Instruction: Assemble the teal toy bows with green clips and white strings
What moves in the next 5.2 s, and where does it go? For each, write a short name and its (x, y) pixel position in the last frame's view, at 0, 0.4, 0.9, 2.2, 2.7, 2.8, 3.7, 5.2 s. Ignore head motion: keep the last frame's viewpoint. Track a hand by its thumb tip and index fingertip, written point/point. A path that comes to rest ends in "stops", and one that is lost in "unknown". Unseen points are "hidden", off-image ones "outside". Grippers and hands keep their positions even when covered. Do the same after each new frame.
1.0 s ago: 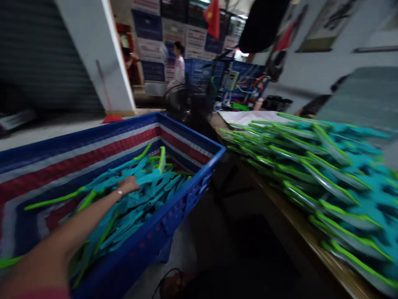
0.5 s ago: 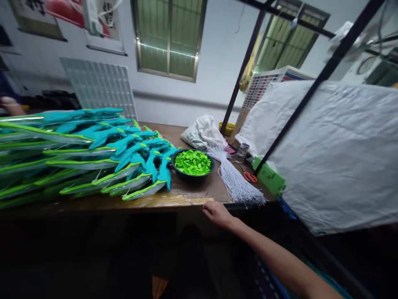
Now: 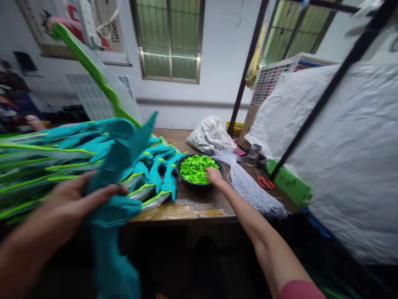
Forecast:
teal and green toy bow: hidden (92, 226) (19, 296) outside outside outside outside outside
small green clip: hidden hidden (199, 169) outside outside stops
right hand: (204, 175)/(207, 172) (202, 177)/(205, 176) (191, 165)/(198, 169) outside (146, 298)/outside outside outside/(146, 282) outside/(136, 289)

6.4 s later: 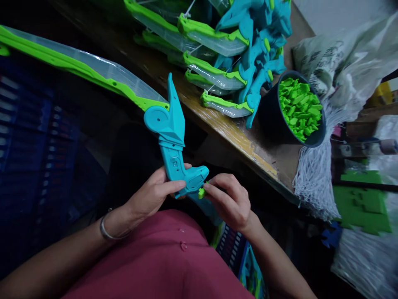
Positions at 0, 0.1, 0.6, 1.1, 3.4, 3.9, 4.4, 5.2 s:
teal and green toy bow: (184, 179) (183, 178) (185, 177) (186, 172) hidden (186, 174) (171, 178) (185, 189)
small green clip: (201, 193) (201, 192) (196, 189) (210, 176) (315, 125) hidden hidden hidden
small green clip: hidden hidden hidden hidden hidden hidden (294, 123) (189, 206)
left hand: (189, 179)/(190, 166) (188, 179)/(189, 165) (187, 178)/(189, 164) (191, 177)/(190, 157) unknown
right hand: (208, 193)/(201, 186) (208, 194)/(201, 187) (203, 190)/(195, 183) (209, 181)/(214, 175) (310, 124)/(304, 123) unknown

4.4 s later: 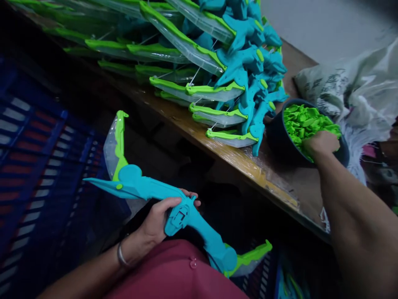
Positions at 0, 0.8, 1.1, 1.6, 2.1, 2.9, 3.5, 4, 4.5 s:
teal and green toy bow: (179, 209) (192, 222) (195, 228) (196, 233) (196, 231) (188, 228) (185, 218) (202, 225) (222, 232)
small green clip: (307, 147) (196, 243) (198, 247) (196, 255) (198, 252) (186, 236) (183, 225) hidden hidden
white string: hidden hidden hidden hidden hidden hidden (326, 210) (330, 206) (255, 194)
left hand: (182, 198)/(189, 192) (197, 221)/(204, 216) (199, 235)/(207, 230) (199, 259)/(201, 239) (199, 256)/(197, 236) (187, 219)/(190, 203) (185, 211)/(188, 200) unknown
right hand: (298, 131)/(296, 136) (199, 246)/(201, 249) (205, 244)/(202, 249) (203, 256)/(201, 261) (200, 252)/(205, 228) (227, 218)/(233, 206) (318, 209)/(321, 212) (319, 202)/(322, 206) (217, 243)/(216, 242)

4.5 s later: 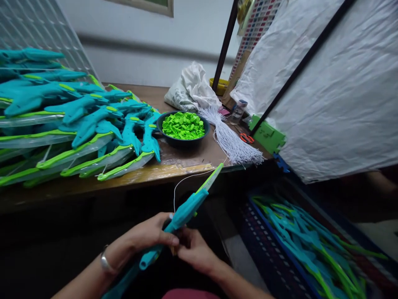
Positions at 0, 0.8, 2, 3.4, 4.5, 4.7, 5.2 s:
teal and green toy bow: (163, 237) (163, 268) (135, 273) (159, 252) (135, 290) (138, 288) (137, 287)
small green clip: hidden hidden hidden (161, 259) (139, 283) stops
white string: (177, 186) (199, 221) (201, 231) (191, 210) outside outside outside
left hand: (179, 243)/(182, 231) (153, 275)/(162, 255) (144, 259)/(154, 262) outside/(51, 279) outside outside outside
right hand: (173, 249)/(175, 249) (241, 177)/(241, 178) (209, 198)/(207, 202) (177, 211)/(176, 207) outside outside outside

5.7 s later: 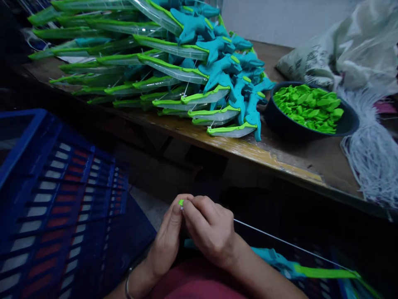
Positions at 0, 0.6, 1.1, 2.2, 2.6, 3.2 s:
teal and green toy bow: (255, 256) (248, 254) (257, 255) (260, 252) (263, 245) (270, 247)
white string: (267, 235) (262, 225) (266, 230) (263, 228) (258, 221) (262, 222)
left hand: (177, 208)/(189, 201) (189, 201)/(191, 207) (192, 203)/(195, 212) (194, 202)/(195, 212) (197, 199)/(194, 210) (198, 197)/(197, 212)
right hand: (187, 211)/(181, 204) (200, 205)/(196, 212) (190, 205)/(200, 210) (203, 207)/(194, 207) (209, 203)/(202, 208) (207, 208)/(205, 214)

